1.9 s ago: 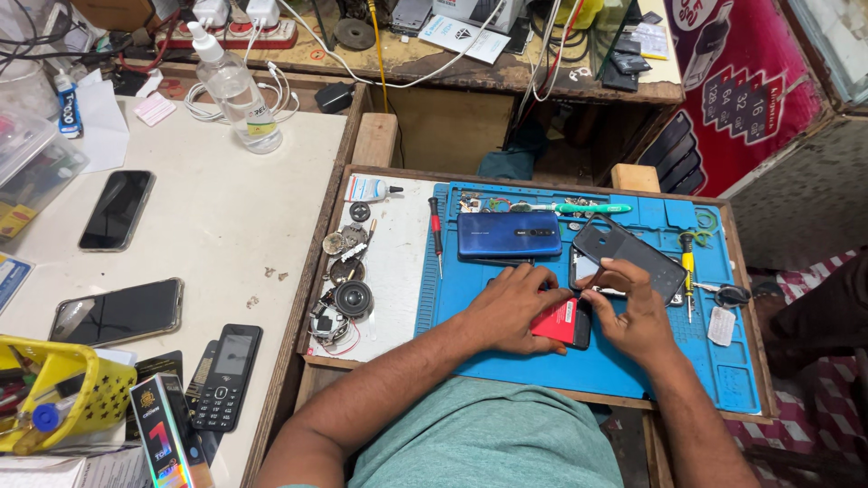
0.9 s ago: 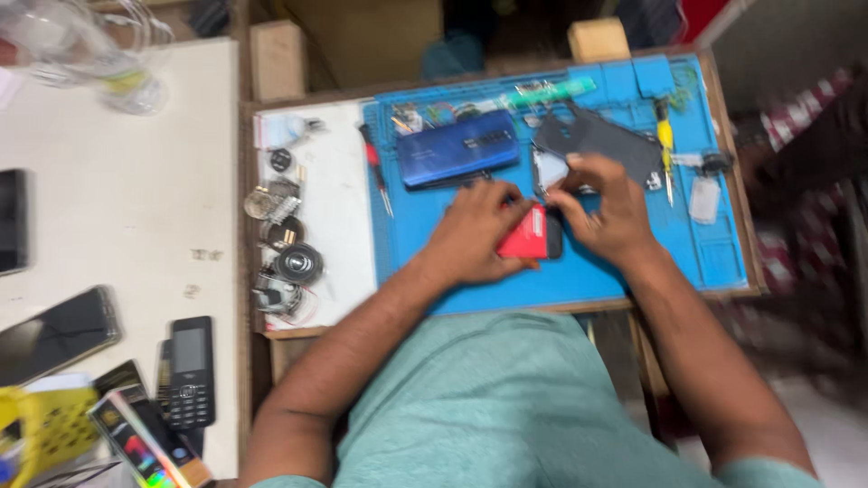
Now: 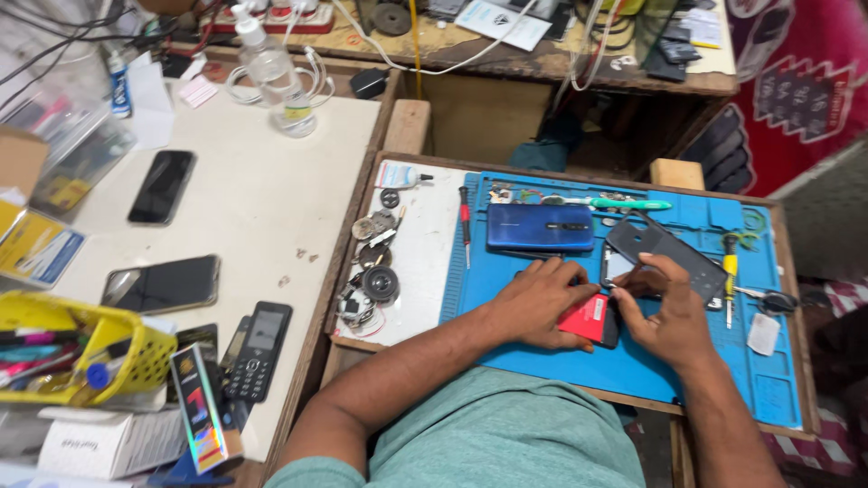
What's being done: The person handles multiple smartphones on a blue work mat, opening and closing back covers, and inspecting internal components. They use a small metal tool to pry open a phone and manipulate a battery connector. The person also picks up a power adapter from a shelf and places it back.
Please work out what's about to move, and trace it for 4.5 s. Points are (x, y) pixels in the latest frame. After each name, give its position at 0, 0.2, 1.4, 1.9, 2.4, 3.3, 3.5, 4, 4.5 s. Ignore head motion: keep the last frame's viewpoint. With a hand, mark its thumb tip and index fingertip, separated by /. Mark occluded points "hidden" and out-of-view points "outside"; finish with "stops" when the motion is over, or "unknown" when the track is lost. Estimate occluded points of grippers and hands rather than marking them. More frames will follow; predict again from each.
small brown metal screwdriver: (624, 278) (628, 277) (626, 277) (623, 277) (626, 276) (634, 276) (634, 276) (640, 275) (672, 266)
right hand: (615, 293)/(648, 255) (617, 293)/(647, 256) (615, 293)/(640, 260) (613, 292)/(641, 260) (611, 291)/(643, 260) (622, 287)/(659, 258) (621, 287)/(658, 258) (624, 283)/(661, 256) (650, 270)/(699, 250)

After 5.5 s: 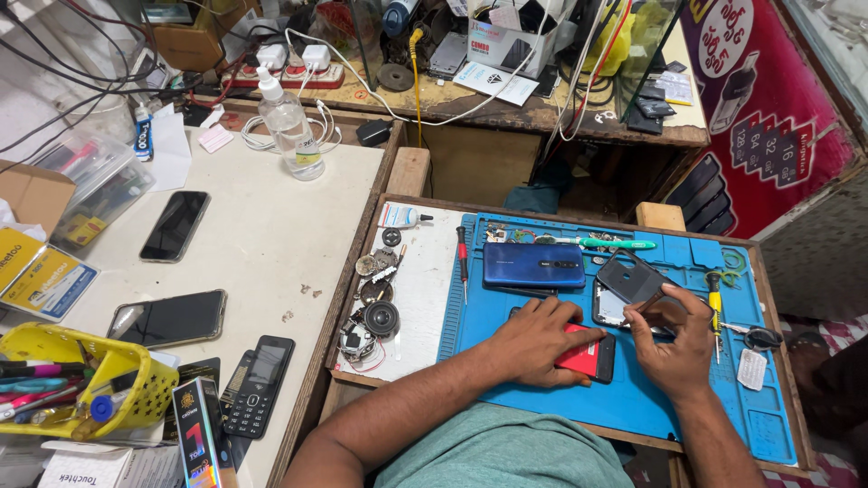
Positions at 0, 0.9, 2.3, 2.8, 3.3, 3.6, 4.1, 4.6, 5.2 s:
small brown metal screwdriver: (650, 302) (646, 301) (648, 303) (645, 307) (643, 310) (643, 310) (636, 312) (634, 313) (644, 322)
left hand: (587, 390)/(600, 333) (584, 389)/(585, 323) stops
right hand: (630, 313)/(667, 287) (631, 313)/(663, 288) (635, 314)/(663, 290) (633, 317)/(662, 291) (631, 319)/(660, 295) (629, 320)/(659, 295) (622, 324)/(651, 293) (614, 328)/(649, 293) (636, 338)/(659, 310)

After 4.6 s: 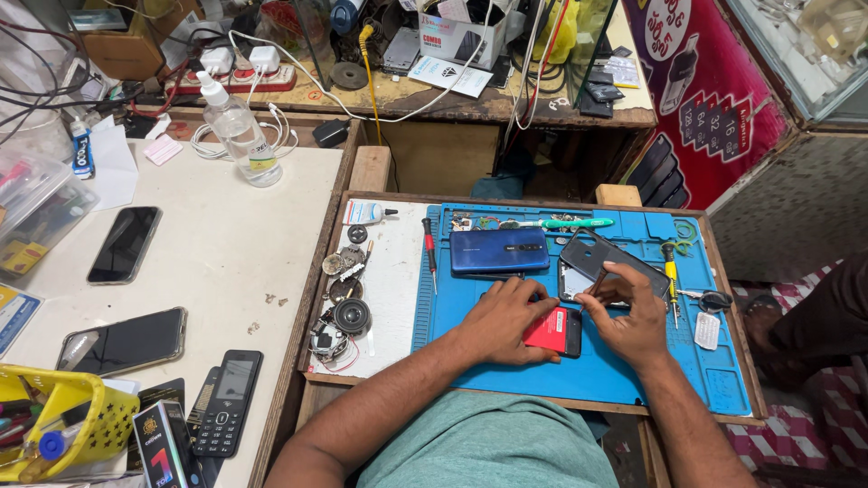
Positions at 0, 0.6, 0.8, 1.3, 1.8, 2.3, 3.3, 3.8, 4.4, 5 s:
small brown metal screwdriver: (597, 283) (607, 290) (612, 304) (617, 298) (587, 308) (587, 308) (584, 302) (582, 299) (587, 297) (590, 294)
right hand: (580, 299)/(609, 263) (601, 307)/(619, 277) (605, 312)/(628, 285) (604, 308)/(638, 281) (578, 319)/(605, 291) (578, 318)/(604, 291) (577, 313)/(597, 287) (576, 313)/(592, 286) (576, 313)/(602, 284) (575, 309)/(603, 279)

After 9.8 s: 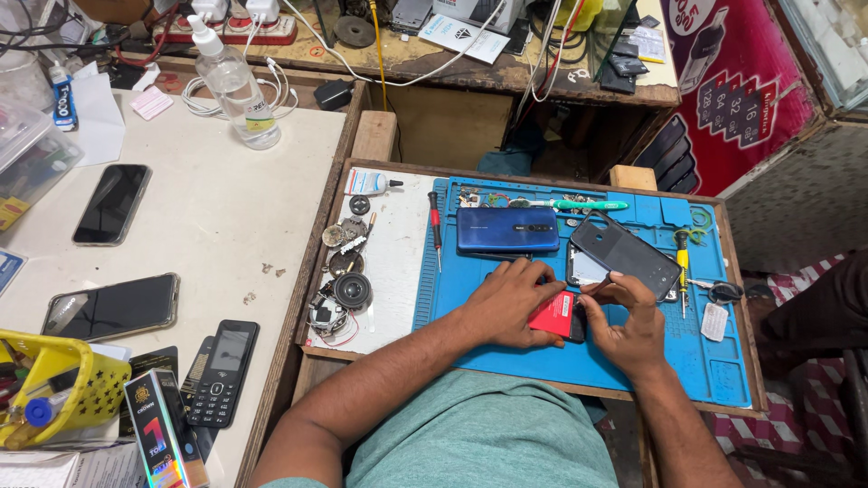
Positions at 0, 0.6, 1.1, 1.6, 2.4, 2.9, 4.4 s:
small brown metal screwdriver: (597, 286) (600, 286) (600, 285) (597, 288) (607, 285) (634, 280) (562, 295)
right hand: (583, 300)/(614, 274) (585, 299)/(617, 273) (585, 299)/(617, 271) (583, 301)/(614, 272) (590, 299)/(622, 269) (614, 293)/(652, 267) (556, 317)/(572, 292)

